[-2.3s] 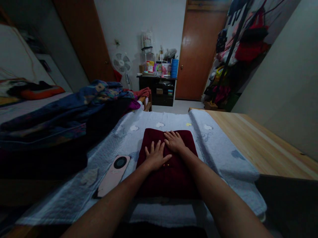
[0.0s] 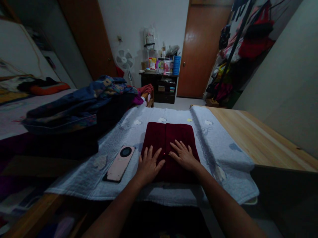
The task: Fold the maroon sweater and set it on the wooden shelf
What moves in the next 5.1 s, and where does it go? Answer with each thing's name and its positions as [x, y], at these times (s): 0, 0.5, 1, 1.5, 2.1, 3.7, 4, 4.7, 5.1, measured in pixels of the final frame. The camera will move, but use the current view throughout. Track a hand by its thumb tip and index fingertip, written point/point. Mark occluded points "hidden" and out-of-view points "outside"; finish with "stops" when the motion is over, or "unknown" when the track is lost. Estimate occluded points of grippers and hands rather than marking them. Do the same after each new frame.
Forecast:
maroon sweater: [170, 151] [170, 151] [170, 152] [170, 151] [170, 152] [172, 121] [168, 134] [169, 144] [169, 144]
left hand: [163, 161]/[160, 149] [162, 160]/[157, 150] [154, 152]/[148, 142] [157, 136]/[156, 136] [155, 138]/[157, 138] [156, 124]/[154, 118] [149, 133]/[152, 129] [143, 160]/[133, 150] [151, 154]/[159, 146]
right hand: [170, 153]/[170, 144] [173, 142]/[174, 135] unknown

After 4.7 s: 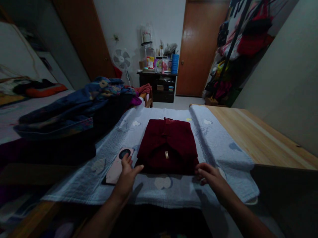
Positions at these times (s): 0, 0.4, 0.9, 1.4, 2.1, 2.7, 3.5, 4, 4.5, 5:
left hand: [142, 163]/[132, 153] [150, 156]/[158, 147] [161, 152]/[163, 154] [176, 139]/[175, 130] [176, 139]/[175, 130] [177, 139]/[174, 130] [172, 138]/[173, 130] [170, 129]/[167, 124] [164, 125]/[160, 122] [157, 126]/[150, 123]
right hand: [196, 169]/[197, 168] [182, 162]/[176, 148] [184, 165]/[174, 153] [182, 157]/[178, 157] [181, 148]/[187, 140] [188, 139]/[187, 137] [175, 123]/[176, 120] [170, 129]/[173, 123] stops

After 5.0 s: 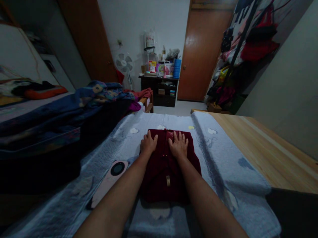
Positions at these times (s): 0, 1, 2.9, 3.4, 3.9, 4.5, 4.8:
left hand: [156, 135]/[149, 131] [150, 149]/[142, 142] [185, 150]/[185, 141] [187, 152]/[185, 141] [187, 153]/[184, 141] [183, 150]/[184, 142] [182, 150]/[181, 139]
right hand: [170, 139]/[175, 132] [170, 139]/[176, 132] [190, 144]/[188, 146] [192, 155]/[189, 154] [193, 168]/[195, 158] [181, 163]/[183, 153] [181, 164]/[188, 155]

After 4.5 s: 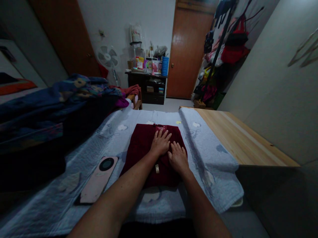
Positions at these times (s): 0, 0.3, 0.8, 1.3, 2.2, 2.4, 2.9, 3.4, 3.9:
left hand: [170, 142]/[172, 134] [170, 141]/[169, 132] [166, 140]/[166, 131] [165, 139]/[163, 130] [166, 135]/[162, 129] [165, 135]/[162, 130] [162, 141]/[162, 131] [159, 140]/[161, 131] [156, 131]/[152, 126]
right hand: [169, 153]/[170, 144] [169, 154]/[175, 146] [170, 131]/[172, 127] [167, 132]/[170, 127] [164, 146]/[167, 136] [163, 152]/[166, 141] [169, 161]/[168, 156] [164, 132]/[164, 127] [162, 134]/[164, 128]

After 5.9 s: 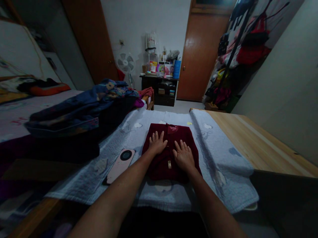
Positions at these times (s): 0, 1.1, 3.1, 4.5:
right hand: [174, 151]/[175, 142] [191, 145]/[193, 142] unknown

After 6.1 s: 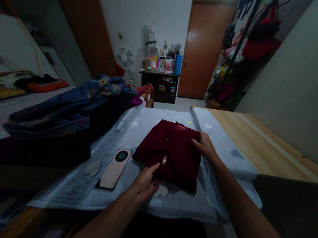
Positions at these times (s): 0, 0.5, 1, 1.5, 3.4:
left hand: [161, 164]/[162, 163] [161, 161]/[162, 158] [160, 163]/[159, 160] [150, 154]/[149, 150] [150, 160]/[142, 155]

